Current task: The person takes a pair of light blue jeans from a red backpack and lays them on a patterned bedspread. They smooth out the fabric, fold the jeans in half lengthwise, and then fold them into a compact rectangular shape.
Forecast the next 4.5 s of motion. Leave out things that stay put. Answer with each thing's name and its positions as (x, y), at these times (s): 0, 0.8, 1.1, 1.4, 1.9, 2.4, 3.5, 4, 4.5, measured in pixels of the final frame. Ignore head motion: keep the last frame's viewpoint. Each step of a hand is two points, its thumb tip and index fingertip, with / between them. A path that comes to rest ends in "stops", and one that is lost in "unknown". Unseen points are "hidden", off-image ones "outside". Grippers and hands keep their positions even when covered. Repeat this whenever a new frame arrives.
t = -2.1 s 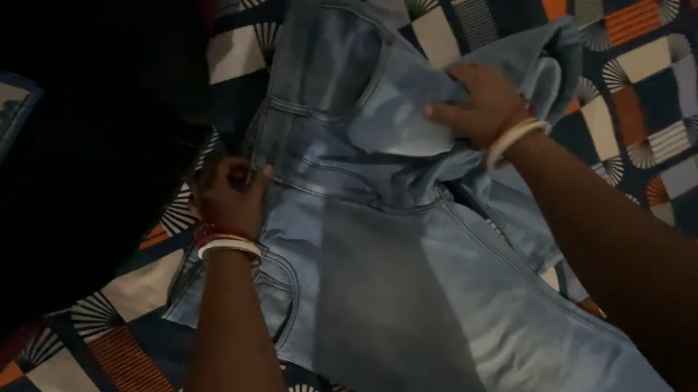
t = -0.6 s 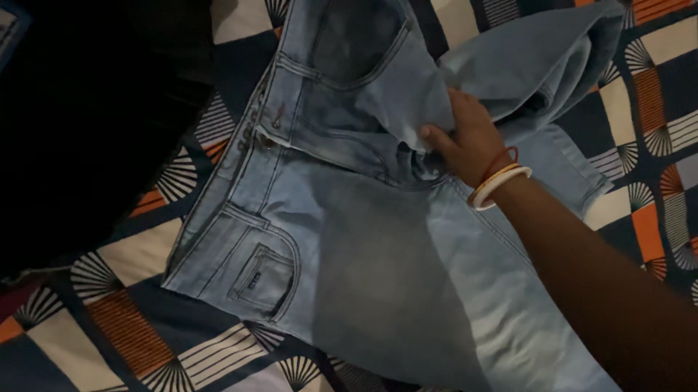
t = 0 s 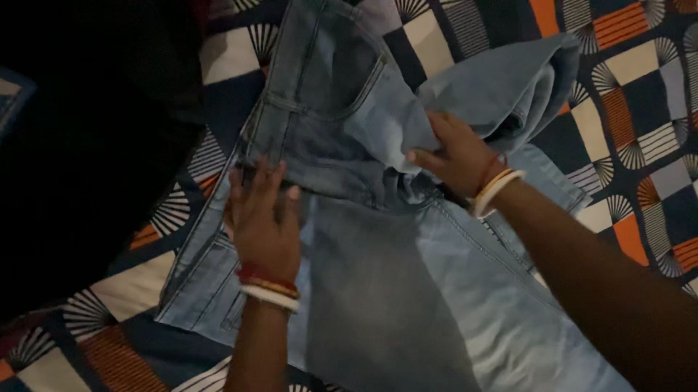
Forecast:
light blue jeans: (393, 218) (402, 216) (404, 216) (402, 217) (411, 212) (406, 209) (410, 202) (410, 206) (411, 210)
left hand: (299, 186)/(284, 161) (305, 196)/(276, 157) (302, 195)/(274, 156) (303, 194)/(274, 156) (305, 193)/(277, 155) (305, 193)/(277, 154) (273, 179)/(227, 147) (265, 140)/(250, 121) (263, 152)/(253, 118)
right hand: (409, 155)/(416, 119) (515, 145)/(556, 92) (554, 146)/(565, 118) (652, 124)/(674, 101) (539, 171)/(546, 153) (509, 184)/(509, 177) (459, 39)/(477, 1) (453, 56)/(470, 16) (311, 153)/(303, 104)

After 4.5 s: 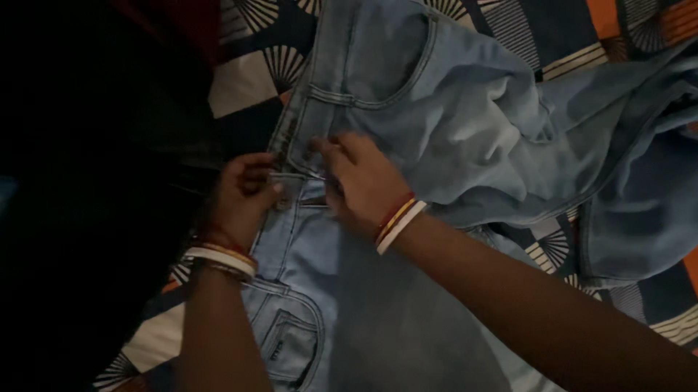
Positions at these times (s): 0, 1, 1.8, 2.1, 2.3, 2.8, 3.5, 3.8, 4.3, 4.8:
light blue jeans: (436, 223) (432, 230) (429, 234) (427, 226) (429, 223) (425, 226) (432, 295) (438, 306) stops
left hand: (284, 188)/(270, 158) (265, 177)/(245, 144) (269, 256)/(259, 207) (270, 254)/(259, 200) (269, 254)/(257, 201) (270, 251)/(259, 203) (239, 293)/(228, 279) (234, 323)/(215, 307) (226, 329)/(202, 324) (219, 334)/(199, 330)
right hand: (329, 185)/(314, 141) (305, 218)/(273, 199) (346, 197)/(329, 182) (449, 71)/(468, 20) (447, 77)/(455, 55) (480, 113)/(476, 78) (422, 390)/(367, 348) outside/(360, 372) outside/(387, 374) (455, 376)/(437, 358)

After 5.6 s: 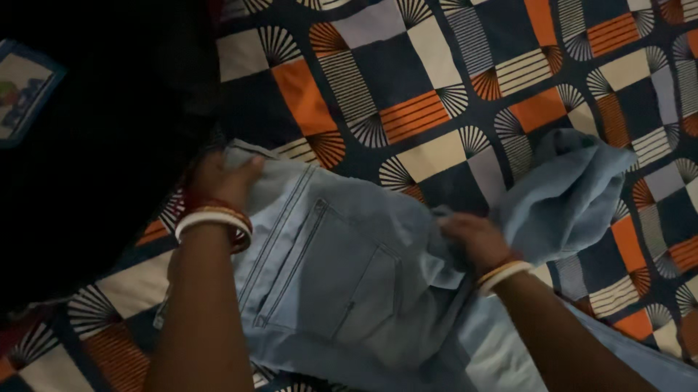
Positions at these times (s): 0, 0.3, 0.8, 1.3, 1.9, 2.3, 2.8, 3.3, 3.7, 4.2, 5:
light blue jeans: (409, 294) (410, 292) (410, 294) (414, 295) (420, 292) (417, 287) (414, 303) (419, 296) (420, 299) (427, 292) (430, 295)
left hand: (264, 158)/(224, 152) (226, 137)/(196, 139) (340, 230)/(312, 195) (288, 268)/(246, 237) (268, 326)/(238, 302) (258, 317)/(227, 289) (261, 317)/(231, 288) (262, 318)/(231, 289) (265, 318)/(233, 289) (266, 316)/(234, 287) (271, 313)/(240, 282)
right hand: (442, 220)/(434, 227) (446, 189)/(445, 190) (444, 177)/(444, 183) (436, 167)/(438, 178) (438, 164)/(434, 176) (429, 166)/(435, 175) (461, 376)/(452, 348) outside/(410, 373) (490, 297)/(480, 273) (500, 233)/(501, 229) outside/(417, 385)

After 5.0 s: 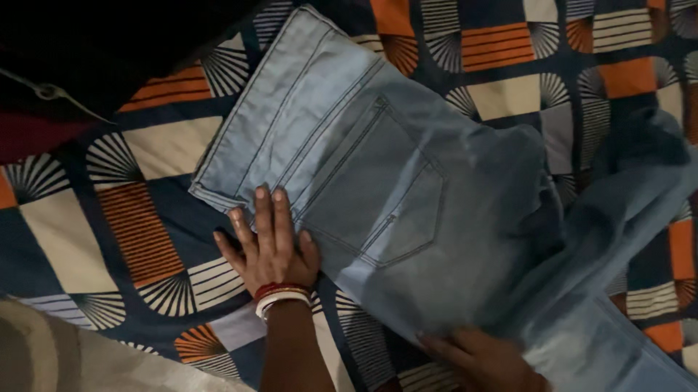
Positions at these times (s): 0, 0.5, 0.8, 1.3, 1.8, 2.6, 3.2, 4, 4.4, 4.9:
light blue jeans: (458, 256) (449, 261) (453, 260) (442, 260) (440, 264) (426, 256) (423, 259) (418, 243) (430, 242) (431, 231)
left hand: (302, 232)/(281, 192) (298, 240)/(258, 215) (384, 299)/(350, 297) (374, 314)/(367, 318) (364, 309)/(361, 325) (353, 296)/(349, 314) (354, 297)/(353, 309) (383, 298)/(330, 300) (392, 303)/(361, 306) (400, 308)/(387, 313)
right hand: (455, 363)/(425, 338) (445, 329)/(430, 314) (416, 255)/(409, 225) (448, 216)/(471, 176) (429, 230)/(444, 183) (417, 216)/(433, 171) (418, 216)/(433, 173) (401, 200)/(414, 154) (492, 198)/(478, 159) (577, 232)/(559, 196)

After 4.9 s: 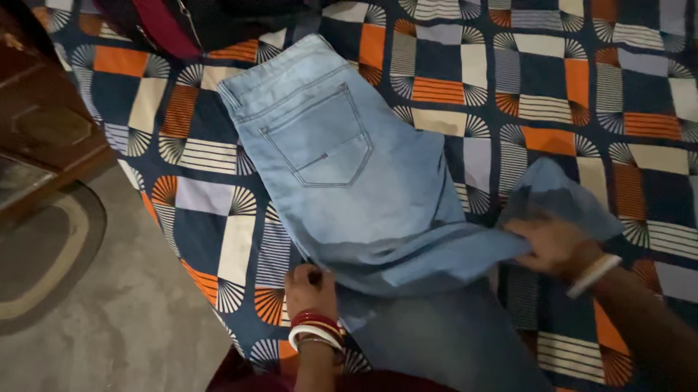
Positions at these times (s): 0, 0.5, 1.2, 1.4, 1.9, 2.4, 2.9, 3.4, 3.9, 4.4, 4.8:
left hand: (328, 270)/(316, 273) (345, 278)/(328, 282) (358, 312)/(347, 320) (375, 323)/(363, 335) (372, 326)/(369, 331) (372, 324)/(361, 315) (346, 305)/(332, 310) (344, 302)/(335, 309) (363, 317)/(345, 324) (362, 325)/(347, 331) (363, 326)/(346, 330)
right hand: (514, 262)/(504, 229) (480, 222)/(482, 235) (477, 237)/(480, 232) (472, 260)/(476, 254) (482, 257)/(481, 253) (484, 267)/(484, 254) (435, 260)/(428, 239) (469, 188)/(472, 169) (445, 132)/(452, 119) (364, 216)/(357, 181) (392, 170)/(397, 139)

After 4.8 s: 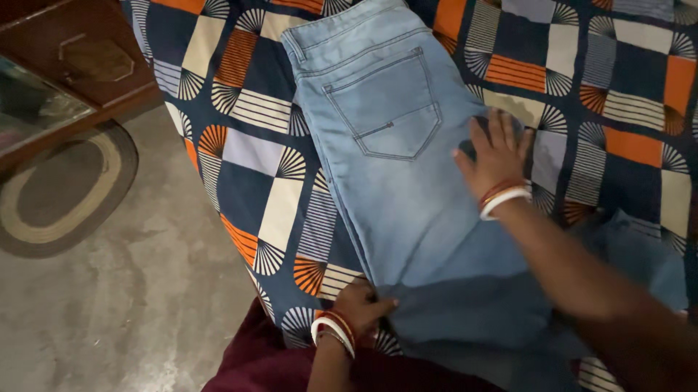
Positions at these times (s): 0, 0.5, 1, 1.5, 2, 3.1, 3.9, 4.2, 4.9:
left hand: (394, 306)/(375, 307) (396, 303)/(378, 301) (394, 299)/(379, 304) (384, 284)/(378, 305) (485, 263)/(476, 240) (432, 257)/(414, 217) (413, 281)/(400, 242) (409, 284)/(397, 245) (392, 274)/(381, 238)
right hand: (453, 153)/(465, 120) (336, 188)/(330, 159) (407, 231)/(405, 192) (520, 234)/(535, 227) (526, 237)/(534, 228) (520, 241)/(538, 218) (481, 240)/(498, 203) (479, 239)/(496, 203) (456, 225)/(472, 188)

